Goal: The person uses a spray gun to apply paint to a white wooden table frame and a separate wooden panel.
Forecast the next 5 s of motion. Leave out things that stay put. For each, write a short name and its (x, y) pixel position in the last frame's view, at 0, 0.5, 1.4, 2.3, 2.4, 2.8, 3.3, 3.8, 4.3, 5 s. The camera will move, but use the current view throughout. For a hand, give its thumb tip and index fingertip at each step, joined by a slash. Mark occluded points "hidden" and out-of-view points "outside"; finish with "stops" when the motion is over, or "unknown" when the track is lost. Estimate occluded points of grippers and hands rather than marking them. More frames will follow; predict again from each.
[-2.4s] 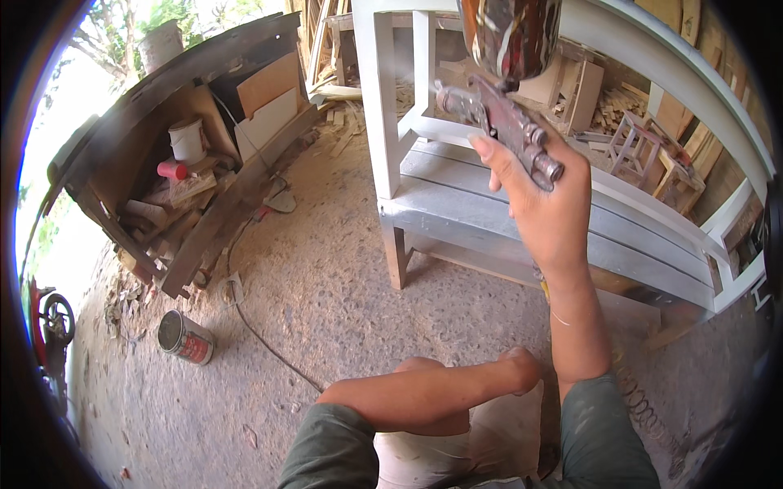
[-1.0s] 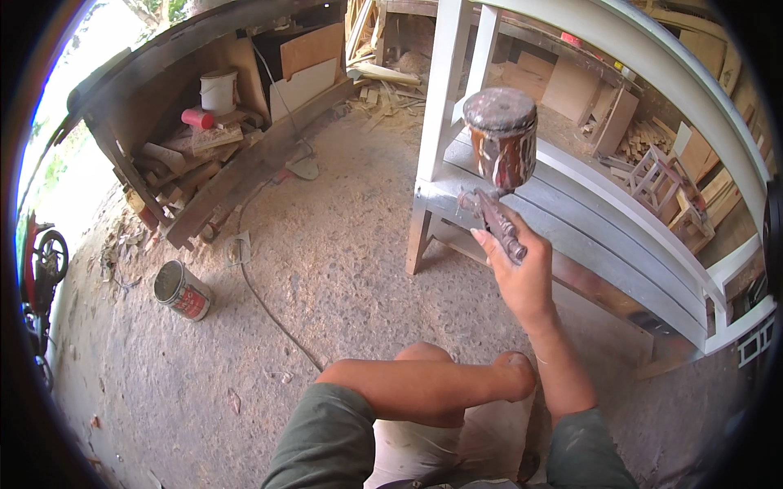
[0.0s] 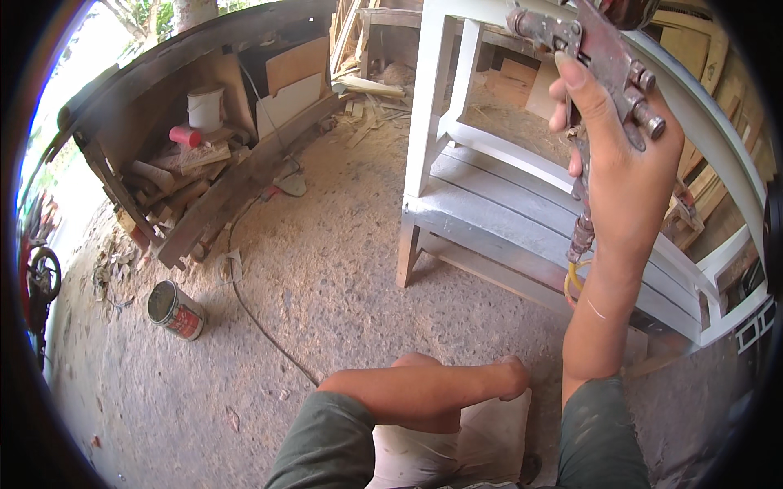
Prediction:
paint spray gun with metal cup: (599, 43) (546, 66) (638, 167) (678, 374) (675, 379) (675, 387) (676, 379) (676, 363) (670, 374) hidden
left hand: (502, 395)/(507, 386) (497, 392)/(512, 389) (520, 399)/(530, 390) (665, 358)/(648, 376) (665, 361)/(648, 379) (667, 362)/(650, 377) (672, 369)/(660, 370) (652, 374)/(661, 358) (644, 380)/(656, 365) (563, 385)/(575, 353)
right hand: (563, 59)/(561, 59) (513, 102)/(520, 86) (612, 236)/(630, 186) (666, 406)/(673, 389) (666, 408)/(676, 391) (665, 412)/(672, 397) (661, 405)/(668, 388) (665, 391)/(663, 379) (662, 401)/(657, 395) unknown

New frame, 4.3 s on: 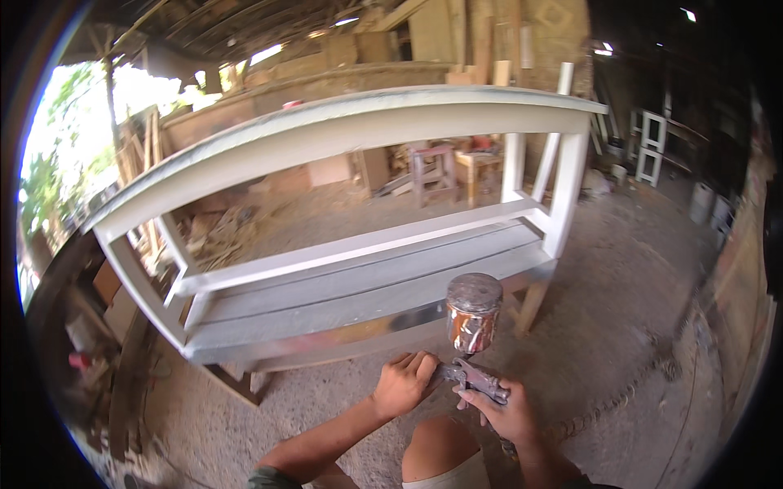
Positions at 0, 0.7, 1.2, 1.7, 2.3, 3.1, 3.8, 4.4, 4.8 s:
paint spray gun with metal cup: (469, 355) (676, 181) (650, 147) (668, 148) (595, 150) (245, 177) (109, 223) (74, 249) (88, 234)
left hand: (440, 379)/(433, 362) (375, 422)/(371, 390) (379, 449)/(381, 419) (381, 450)/(382, 420) (375, 454)/(372, 432) (364, 460)/(364, 440) (351, 463)/(350, 441) (346, 464)/(346, 442) (346, 467)/(346, 446)
right hand: (465, 393)/(464, 385) (656, 200)/(657, 199) (642, 173)/(637, 180) (653, 161)/(653, 169) (588, 189)/(585, 190) (249, 237)/(270, 233) (118, 266)/(130, 247) (84, 280)/(94, 274) (99, 269)/(111, 260)

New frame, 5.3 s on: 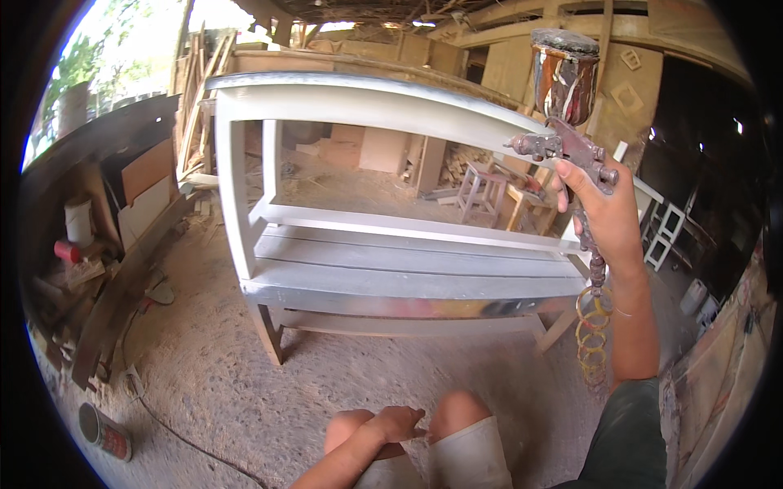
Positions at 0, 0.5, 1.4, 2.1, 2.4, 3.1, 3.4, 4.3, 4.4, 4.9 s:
paint spray gun with metal cup: (563, 126) (652, 183) (692, 216) (677, 221) (670, 215) (595, 157) (520, 119) (296, 87) (296, 94) (475, 136)
right hand: (561, 163)/(559, 170) (647, 204)/(644, 210) (682, 223)/(681, 228) (670, 230)/(668, 235) (664, 234)/(660, 239) (594, 196)/(591, 192) (525, 160)/(525, 168) (284, 136)/(298, 139) (292, 144)/(306, 146) (464, 178)/(465, 175)

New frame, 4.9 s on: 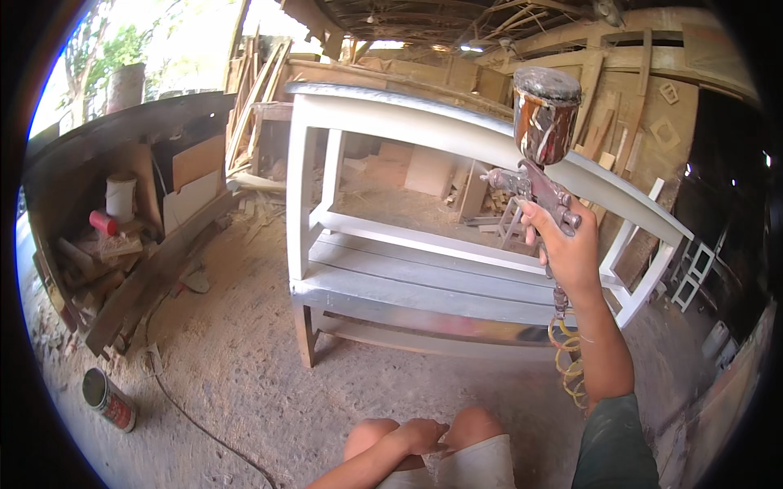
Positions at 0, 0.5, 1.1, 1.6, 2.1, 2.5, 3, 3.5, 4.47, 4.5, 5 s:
paint spray gun with metal cup: (537, 167) (625, 216) (672, 249) (687, 263) (700, 270) (701, 277) (645, 330) (555, 379) (623, 376) (620, 375) (564, 380)
left hand: (447, 447)/(443, 432) (450, 448)/(443, 430) (450, 447)/(438, 431) (449, 447)/(443, 427) (446, 447)/(439, 428) (445, 445)/(433, 428) (467, 416)/(460, 410) (513, 378)/(504, 383) (519, 403)/(511, 401) (522, 400)/(514, 401) (529, 370)/(534, 380)
right hand: (526, 204)/(525, 201) (612, 245)/(610, 236) (660, 269)/(659, 265) (676, 274)/(676, 273) (689, 276)/(687, 281) (689, 276)/(689, 279) (638, 346)/(634, 341) (548, 401)/(543, 399) (606, 386)/(608, 383) (603, 388)/(604, 384) (558, 405)/(553, 397)

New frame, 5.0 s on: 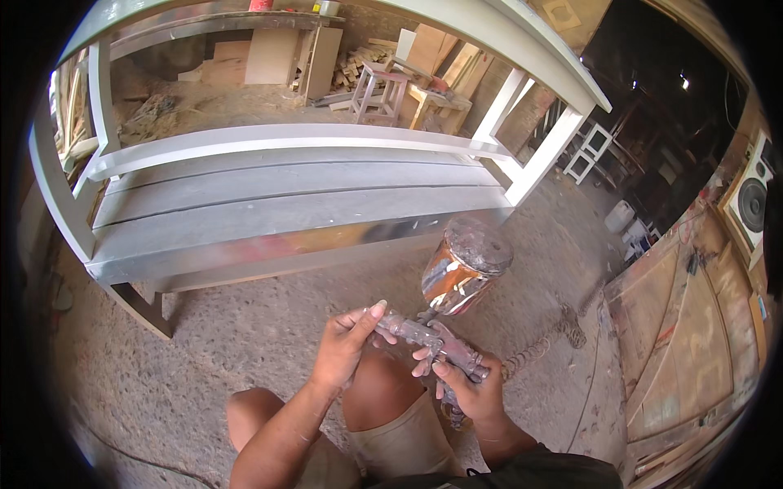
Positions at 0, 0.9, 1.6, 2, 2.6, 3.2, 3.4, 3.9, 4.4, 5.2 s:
paint spray gun with metal cup: (440, 318) (475, 296) (567, 199) (556, 162) (536, 159) (560, 141) (563, 144) (549, 151) (535, 163) (543, 185)
left hand: (379, 308)/(395, 318) (413, 288)/(425, 280) (458, 343)/(453, 338) (452, 359)/(449, 349) (446, 357)/(439, 349) (439, 356)/(434, 348) stops
right hand: (438, 362)/(427, 347) (472, 329)/(459, 312) (547, 209)/(547, 205) (538, 170)/(545, 164) (519, 164)/(523, 163) (539, 148)/(545, 144) (542, 145)/(549, 141) (531, 157)/(536, 154) (518, 171)/(521, 172) (525, 196)/(529, 194)

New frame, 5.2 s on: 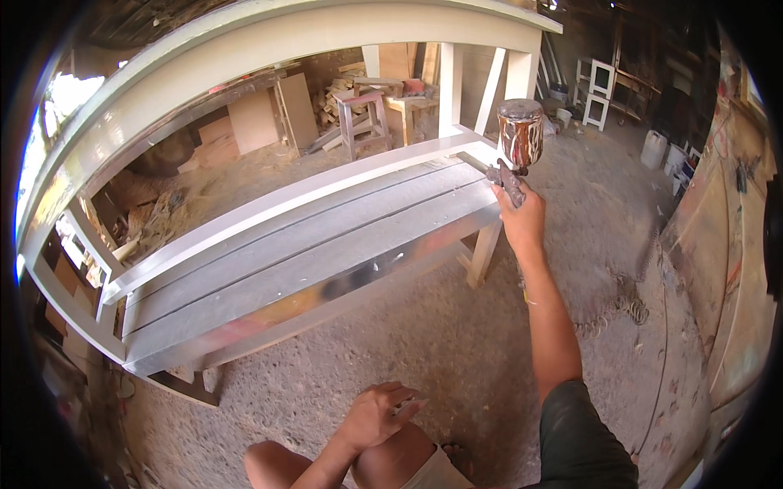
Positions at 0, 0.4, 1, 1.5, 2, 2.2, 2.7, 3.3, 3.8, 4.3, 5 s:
paint spray gun with metal cup: (514, 164) (426, 193) (187, 276) (112, 340) (40, 301) hidden (88, 359) (172, 371) (542, 244) hidden (684, 60)
pale paint-stained plywood panel: hidden hidden hidden hidden hidden hidden hidden (116, 133) (116, 133) (295, 168) (356, 147)
left hand: (418, 407)/(415, 396) (410, 403)/(403, 394) (407, 428)/(393, 418) (381, 452)/(375, 437) (400, 441)/(393, 437) (399, 442)/(394, 435) (398, 450)/(392, 435) (384, 439)/(380, 425) outside (204, 119)/(203, 112) (207, 50)/(172, 46)
right hand: (494, 188)/(503, 182) (412, 234)/(415, 217) (195, 315)/(196, 299) (123, 371)/(120, 354) (53, 338)/(49, 315) (51, 351)/(45, 327) (107, 391)/(98, 373) (201, 413)/(181, 385) (621, 397)/(570, 271) unknown

